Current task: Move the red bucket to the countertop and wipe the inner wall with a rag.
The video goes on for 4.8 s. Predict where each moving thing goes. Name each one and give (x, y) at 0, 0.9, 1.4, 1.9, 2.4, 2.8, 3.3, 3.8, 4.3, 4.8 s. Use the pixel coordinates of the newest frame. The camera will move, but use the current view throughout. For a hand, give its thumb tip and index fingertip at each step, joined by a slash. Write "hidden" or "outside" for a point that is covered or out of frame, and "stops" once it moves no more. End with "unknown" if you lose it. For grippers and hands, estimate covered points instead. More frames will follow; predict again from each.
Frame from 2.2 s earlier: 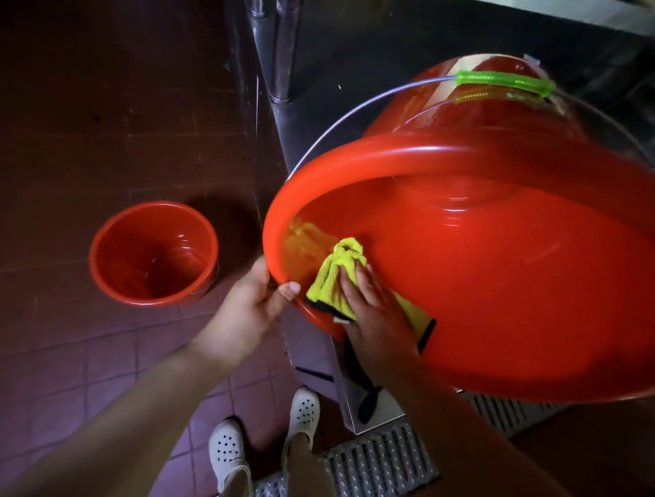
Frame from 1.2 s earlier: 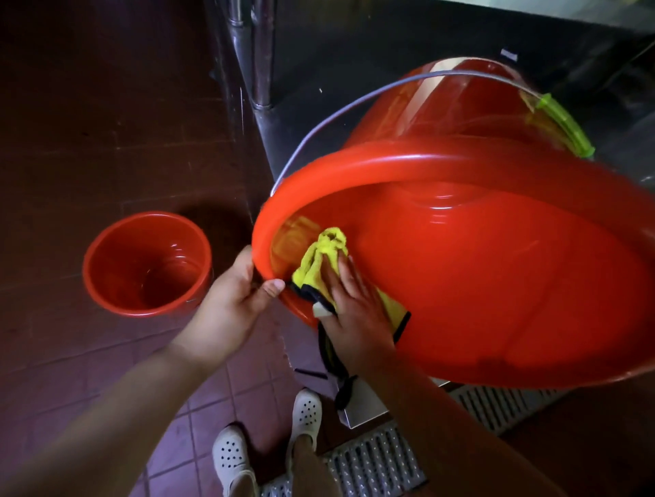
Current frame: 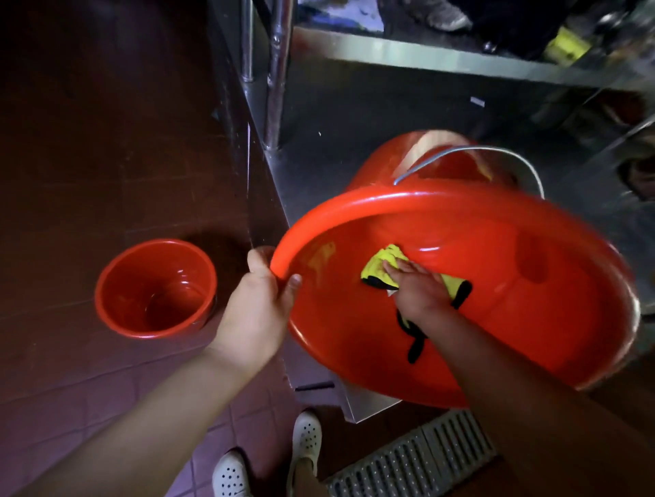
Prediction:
large red bucket with wire handle: (450, 272) (469, 211) (465, 201) (418, 194) (416, 187) (417, 190) (425, 183) (443, 194) (445, 187) (472, 173)
yellow rag with black trim: (411, 282) (377, 231) (375, 231) (384, 214) (409, 181) (381, 222) (377, 212) (392, 162) (407, 145) outside
left hand: (296, 269)/(281, 251) (289, 204)/(286, 185) (307, 160)/(305, 146) (247, 204)/(246, 189) (251, 208)/(248, 190) (256, 209)/(256, 195) (266, 201)/(264, 184) (275, 201)/(274, 192) (299, 161)/(297, 150) (337, 124)/(337, 111)
right hand: (389, 289)/(384, 258) (344, 237)/(331, 219) (353, 240)/(328, 220) (365, 222)/(347, 199) (402, 197)/(400, 166) (377, 225)/(376, 203) (373, 225)/(368, 213) (401, 176)/(389, 147) (412, 162)/(410, 126) (400, 50)/outside

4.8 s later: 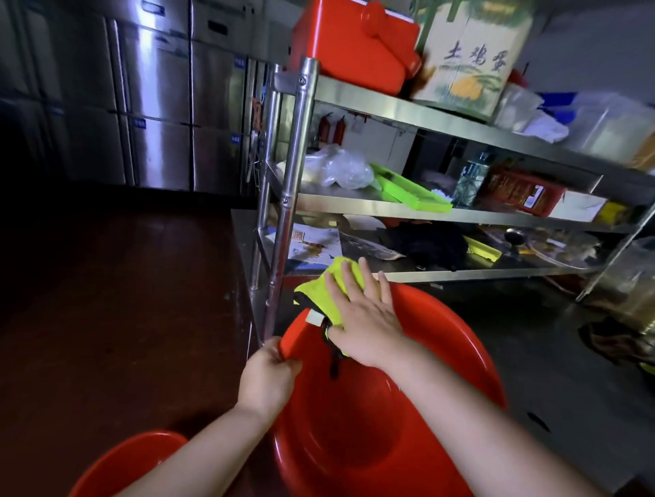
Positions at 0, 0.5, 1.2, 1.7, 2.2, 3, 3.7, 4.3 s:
large red bucket with wire handle: (387, 395) (385, 395) (384, 403) (376, 404) (369, 396) (389, 406) (346, 354) (370, 378)
yellow rag with black trim: (333, 292) (326, 314) (382, 309) (353, 304) (404, 315) (409, 310) (427, 392) (470, 419)
left hand: (296, 364)/(296, 357) (298, 368)/(305, 348) (311, 344)/(296, 317) (313, 329)/(307, 323) (303, 329)/(297, 294) (323, 329)/(324, 325) (276, 331)/(267, 333) (319, 347)/(307, 346)
right hand: (331, 322)/(326, 269) (343, 323)/(326, 289) (373, 315)/(379, 280) (354, 315)/(350, 275) (392, 311)/(405, 277) (427, 327)/(424, 281) (430, 382)/(464, 380) (473, 397)/(488, 400)

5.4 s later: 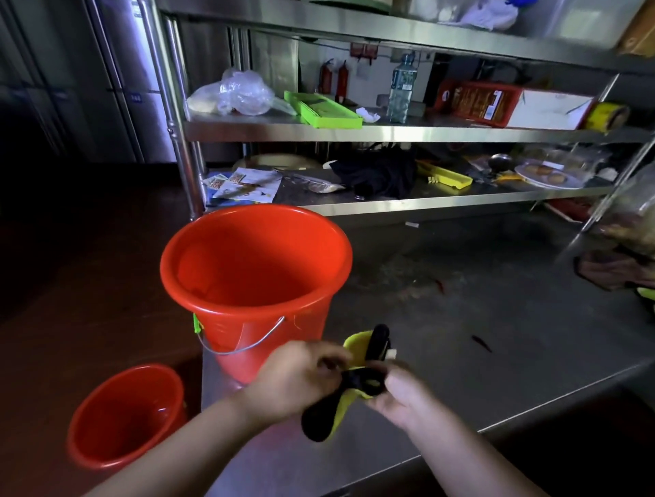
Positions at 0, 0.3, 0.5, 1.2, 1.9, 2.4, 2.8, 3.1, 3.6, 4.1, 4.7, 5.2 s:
large red bucket with wire handle: (258, 289) (258, 291) (265, 311) (267, 364) (274, 351) (272, 358) (266, 354) (267, 355) (285, 352) (297, 352) (295, 361) (275, 352)
yellow rag with black trim: (351, 379) (369, 362) (362, 321) (266, 288) (301, 416) (284, 285) (282, 361) (282, 428) (294, 277) (312, 395) (306, 306) (295, 385)
left hand: (337, 378)/(352, 362) (278, 326)/(271, 300) (262, 263)/(252, 240) (228, 249)/(241, 252) (247, 254)/(253, 258) (232, 256)/(242, 261) (216, 260)/(226, 264) (230, 252)/(248, 234) (246, 235)/(248, 248) (225, 260)/(225, 291) (272, 244)/(277, 244) (236, 252)/(244, 259)
right hand: (359, 372)/(353, 363) (373, 354)/(373, 337) (366, 314)/(372, 308) (237, 338)/(227, 285) (272, 473)/(242, 433) (260, 294)/(239, 280) (252, 402)/(229, 374) (250, 477)/(224, 442) (269, 285)/(249, 270) (296, 439)/(261, 415) (284, 323)/(264, 304) (273, 433)/(242, 404)

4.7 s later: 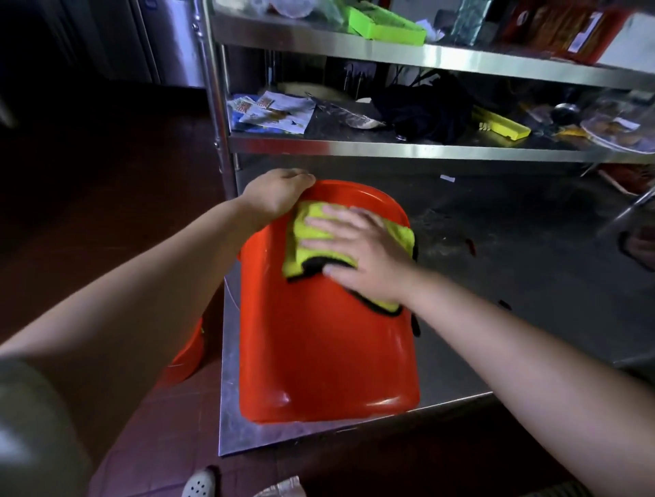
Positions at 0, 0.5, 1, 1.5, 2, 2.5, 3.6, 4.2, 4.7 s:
large red bucket with wire handle: (327, 304) (307, 293) (301, 305) (295, 304) (297, 306) (308, 304) (320, 314) (318, 320) (304, 331)
yellow rag with black trim: (348, 249) (332, 329) (329, 228) (320, 265) (322, 311) (324, 267) (332, 258) (339, 302) (321, 264)
left hand: (312, 176)/(315, 178) (271, 181)/(279, 190) (261, 170)/(268, 191) (294, 174)/(292, 179) (267, 174)/(272, 181) (240, 188)/(250, 202) (260, 191)/(260, 212) (248, 196)/(251, 217) (303, 190)/(282, 213)
right hand: (322, 264)/(302, 241) (307, 373)/(275, 341) (311, 239)/(289, 218) (287, 286)/(268, 257) (309, 335)/(272, 309) (297, 289)/(276, 264) (299, 281)/(278, 264) (330, 324)/(295, 300) (285, 280)/(267, 253)

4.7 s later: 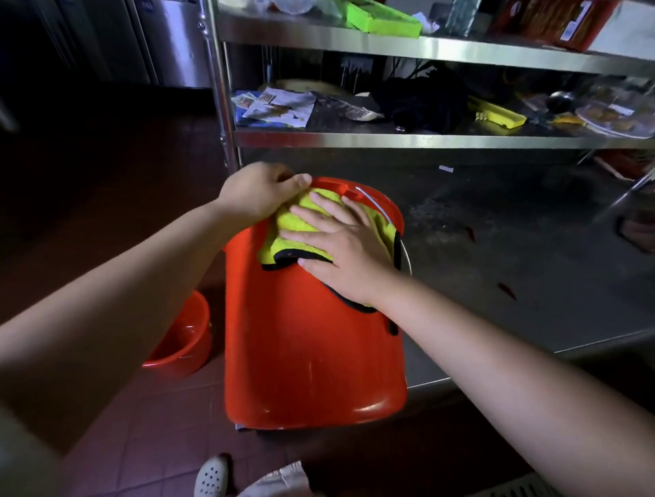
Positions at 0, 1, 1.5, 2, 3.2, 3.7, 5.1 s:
large red bucket with wire handle: (314, 305) (306, 308) (294, 300) (288, 307) (292, 292) (286, 277) (292, 281)
yellow rag with black trim: (330, 241) (333, 230) (326, 331) (319, 222) (312, 222) (317, 310) (313, 309)
left hand: (310, 174)/(290, 197) (260, 180)/(257, 203) (286, 168)/(267, 191) (255, 165)/(239, 198) (262, 155)/(246, 187) (243, 157)/(231, 191) (280, 159)/(274, 162)
right hand: (297, 256)/(280, 232) (314, 241)/(293, 220) (309, 369)/(282, 347) (305, 239)/(282, 219) (295, 236)/(273, 217) (299, 351)/(272, 328) (318, 334)/(270, 317)

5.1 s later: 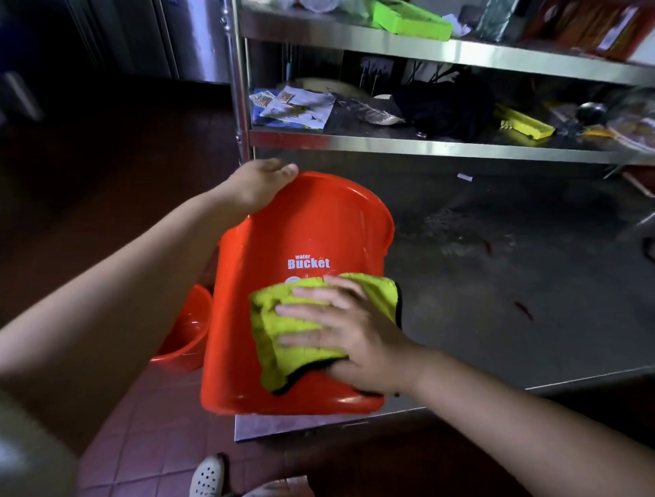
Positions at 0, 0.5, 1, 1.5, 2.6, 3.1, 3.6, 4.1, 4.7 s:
large red bucket with wire handle: (302, 292) (305, 290) (295, 290) (302, 286) (292, 293) (298, 317) (295, 309) (253, 317) (259, 310)
yellow rag with black trim: (323, 328) (330, 241) (327, 317) (325, 240) (310, 209) (287, 294) (332, 235) (297, 249) (267, 304)
left hand: (296, 165)/(290, 167) (263, 169)/(273, 178) (237, 173)/(249, 189) (213, 189)/(228, 205) (238, 168)/(242, 184) (230, 194)/(238, 214) (205, 210)/(215, 243) (217, 201)/(226, 223) (212, 208)/(219, 234)
right hand: (327, 356)/(277, 335) (303, 262)/(286, 238) (331, 342)/(286, 321) (301, 260)/(282, 237) (291, 217)/(273, 195) (247, 335)/(219, 316) (304, 223)/(297, 195) (264, 244)/(260, 207) (226, 338)/(216, 280)

